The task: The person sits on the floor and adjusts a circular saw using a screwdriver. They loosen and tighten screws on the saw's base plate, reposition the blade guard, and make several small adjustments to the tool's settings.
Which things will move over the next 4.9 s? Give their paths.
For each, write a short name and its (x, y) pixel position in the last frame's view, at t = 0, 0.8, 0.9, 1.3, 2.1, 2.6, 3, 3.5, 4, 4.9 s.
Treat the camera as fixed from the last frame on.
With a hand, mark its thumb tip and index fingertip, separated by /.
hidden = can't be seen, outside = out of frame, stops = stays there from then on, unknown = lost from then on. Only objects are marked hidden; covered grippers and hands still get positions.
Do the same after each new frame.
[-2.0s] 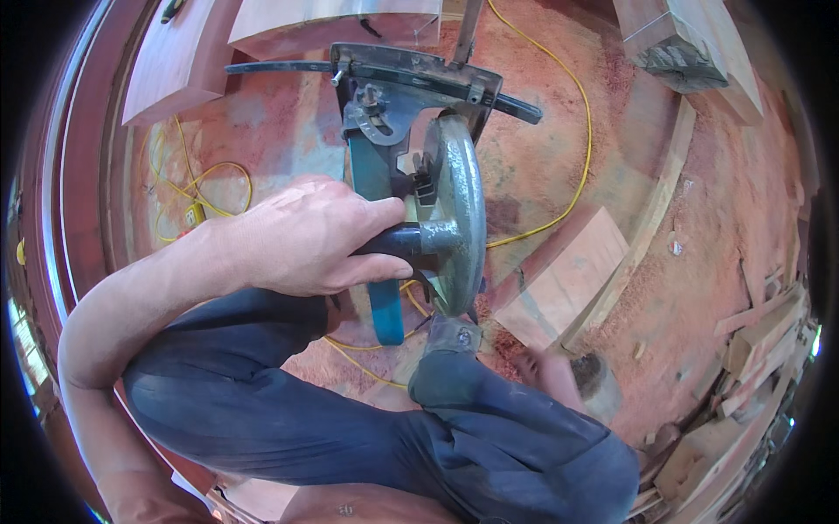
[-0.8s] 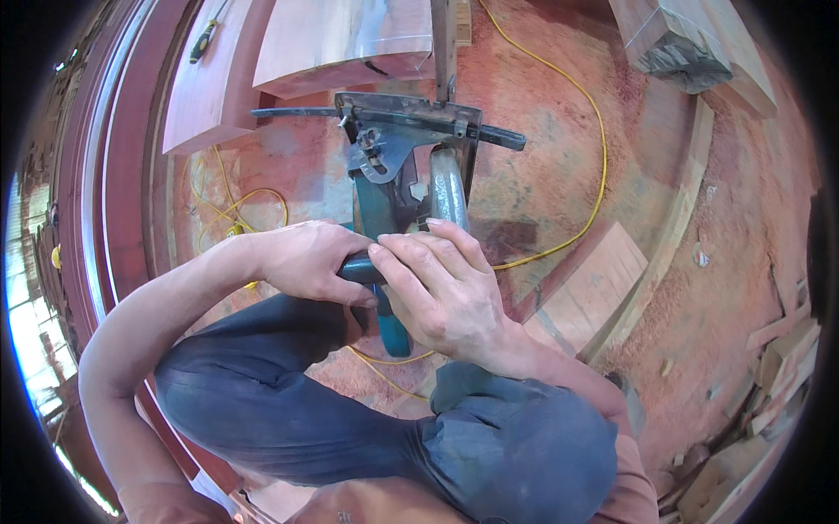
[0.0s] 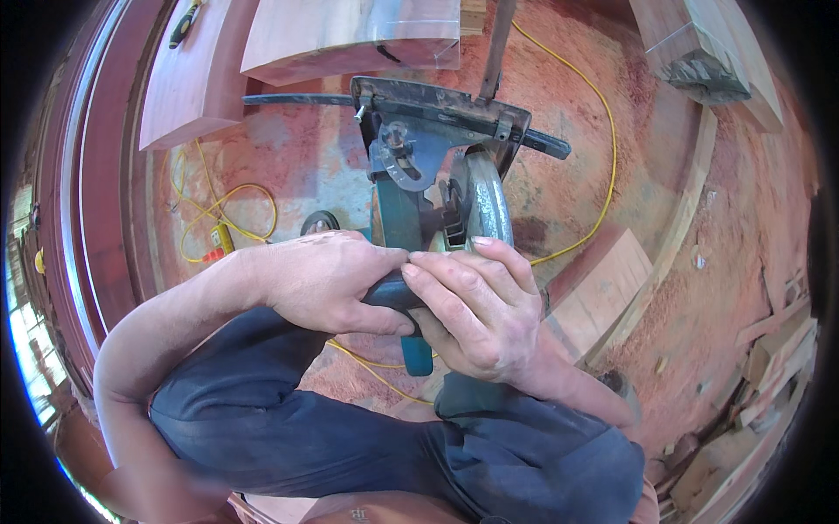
teal circular saw with metal base plate: (433, 196) (435, 198) (434, 198) (434, 199) (435, 199) (434, 200) (432, 200) (432, 199) (434, 200) (471, 289)
left hand: (406, 331)/(390, 285) (408, 326)/(390, 281) (408, 325)/(389, 278) (409, 321)/(389, 277) (408, 321)/(391, 276) (410, 319)/(386, 279) (412, 321)/(389, 277) (410, 319)/(391, 275) (411, 320)/(388, 280) (487, 404)/(468, 367)
right hand: (427, 307)/(416, 271) (427, 303)/(418, 268) (432, 301)/(417, 267) (430, 301)/(419, 264) (429, 302)/(418, 267) (435, 302)/(418, 265) (433, 302)/(421, 264) (430, 298)/(419, 262) (434, 299)/(419, 264) (524, 354)/(523, 338)

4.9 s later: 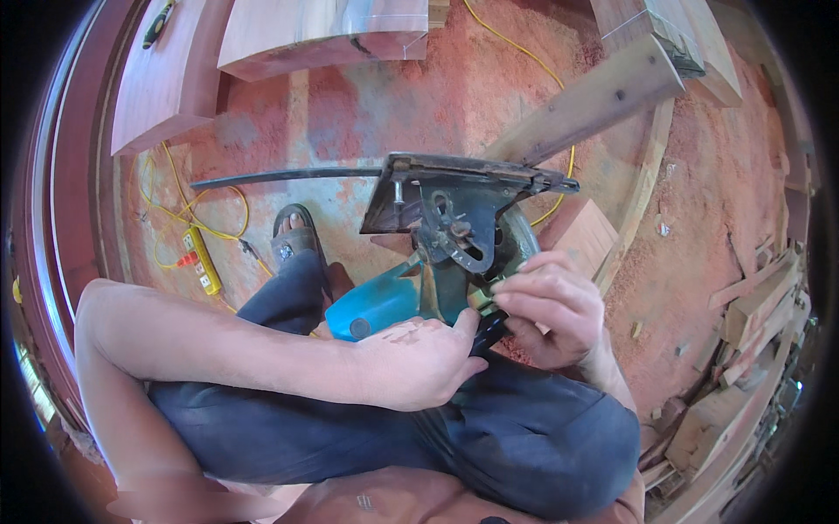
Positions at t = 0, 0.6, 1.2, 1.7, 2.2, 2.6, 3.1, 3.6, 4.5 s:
teal circular saw with metal base plate: (448, 259) (454, 271) (459, 250) (467, 226) (472, 224) (468, 221) (465, 221) (450, 214) (371, 207)
left hand: (476, 370)/(452, 337) (489, 372)/(468, 346) (515, 351)/(497, 326) (527, 313)/(508, 279) (534, 298)/(506, 280) (525, 294)/(498, 282) (514, 308)/(489, 282) (486, 310)/(468, 276) (427, 261)/(401, 253)
right hand: (506, 314)/(504, 297) (514, 261)/(483, 228) (519, 217)/(514, 207) (506, 198)/(497, 199) (504, 179)/(503, 181) (509, 162)/(510, 160) (491, 184)/(484, 166) (555, 268)/(546, 266) (400, 260)/(394, 263)

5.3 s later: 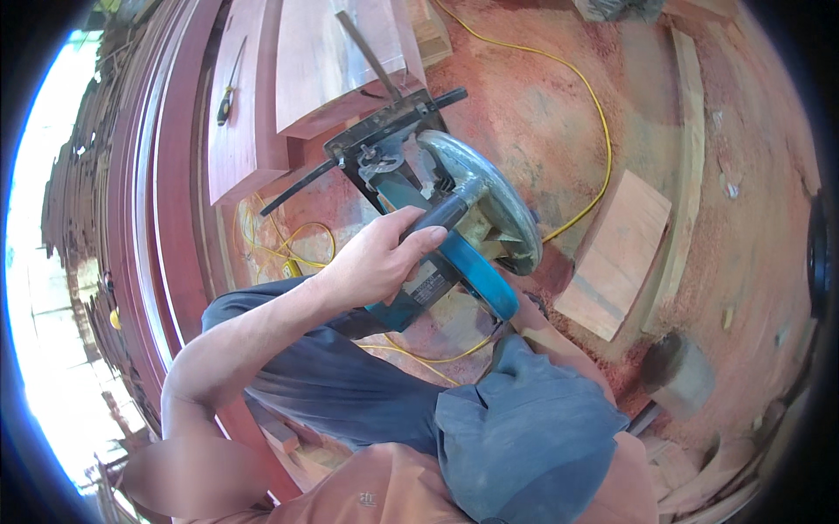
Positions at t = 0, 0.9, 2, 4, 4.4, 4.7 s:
teal circular saw with metal base plate: (426, 210) (439, 205) (458, 183) (424, 196) (435, 192) (448, 202)
left hand: (442, 230)/(433, 243) (449, 237)/(437, 251) (445, 253)/(436, 260) (389, 257)/(406, 243) (398, 263)/(415, 247) (426, 281)/(429, 263)
right hand: (464, 264)/(459, 262) (495, 285)/(487, 285) (505, 285)/(497, 287) (508, 272)/(507, 273) (512, 275)/(507, 271) (506, 276)/(499, 273)

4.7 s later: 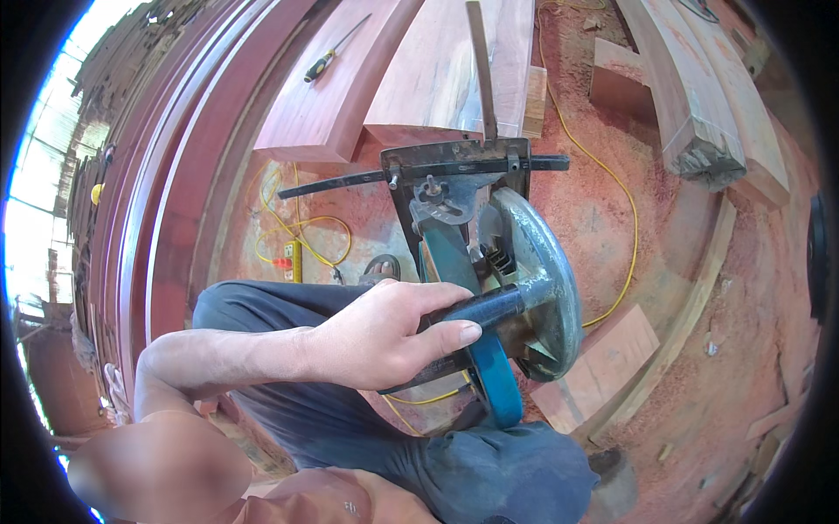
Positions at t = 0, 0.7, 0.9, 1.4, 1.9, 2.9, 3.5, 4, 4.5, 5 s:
teal circular saw with metal base plate: (472, 262) (474, 277) (475, 278) (476, 288) (477, 295) (478, 304) stops
left hand: (477, 333)/(471, 316) (473, 349)/(465, 327) (476, 355)/(468, 329) (476, 366)/(466, 334) (479, 391)/(472, 349) (491, 402)/(476, 364) stops
right hand: (480, 347)/(475, 343) (469, 350)/(461, 345) (464, 353)/(455, 348) (466, 399)/(453, 393) (639, 296)/(640, 276) (508, 210)/(526, 214) stops

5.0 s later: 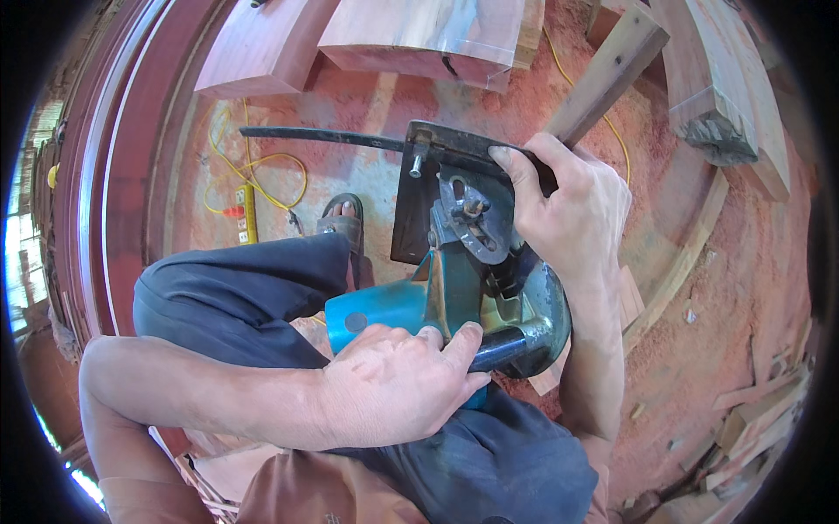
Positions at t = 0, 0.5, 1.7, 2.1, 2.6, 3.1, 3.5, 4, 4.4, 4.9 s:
teal circular saw with metal base plate: (463, 269) (461, 271) (457, 278) (453, 277) (459, 279) (455, 280) (457, 283) stops
right hand: (505, 152)/(528, 164) (501, 160)/(521, 160) (435, 138)/(445, 139) (440, 139)/(449, 143) (450, 141)/(461, 151) (450, 142)/(456, 148) (470, 165)/(477, 148) (472, 245)/(481, 232) (472, 232)/(501, 224) (468, 223)/(494, 226)

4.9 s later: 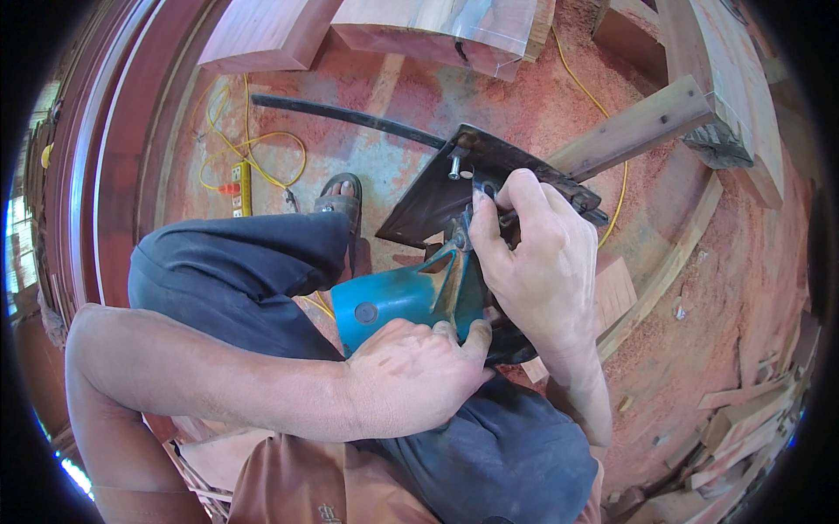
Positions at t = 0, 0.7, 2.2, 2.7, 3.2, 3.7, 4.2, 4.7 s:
teal circular saw with metal base plate: (467, 265) (467, 269) (467, 270) (469, 273) (465, 273) (467, 274) (464, 277) (448, 273)
left hand: (479, 378)/(469, 329) (480, 381)/(463, 341) (473, 381)/(457, 335) (475, 387)/(459, 338) (470, 385)/(457, 338) (472, 385)/(457, 339) (464, 382)/(455, 332) (449, 367)/(442, 324)
right hand: (479, 200)/(504, 204) (497, 230)/(500, 215) (482, 143)/(491, 137) (488, 149)/(497, 143) (526, 212)/(495, 174) (509, 244)/(518, 216) (487, 250)/(501, 225) (452, 218)/(472, 202)

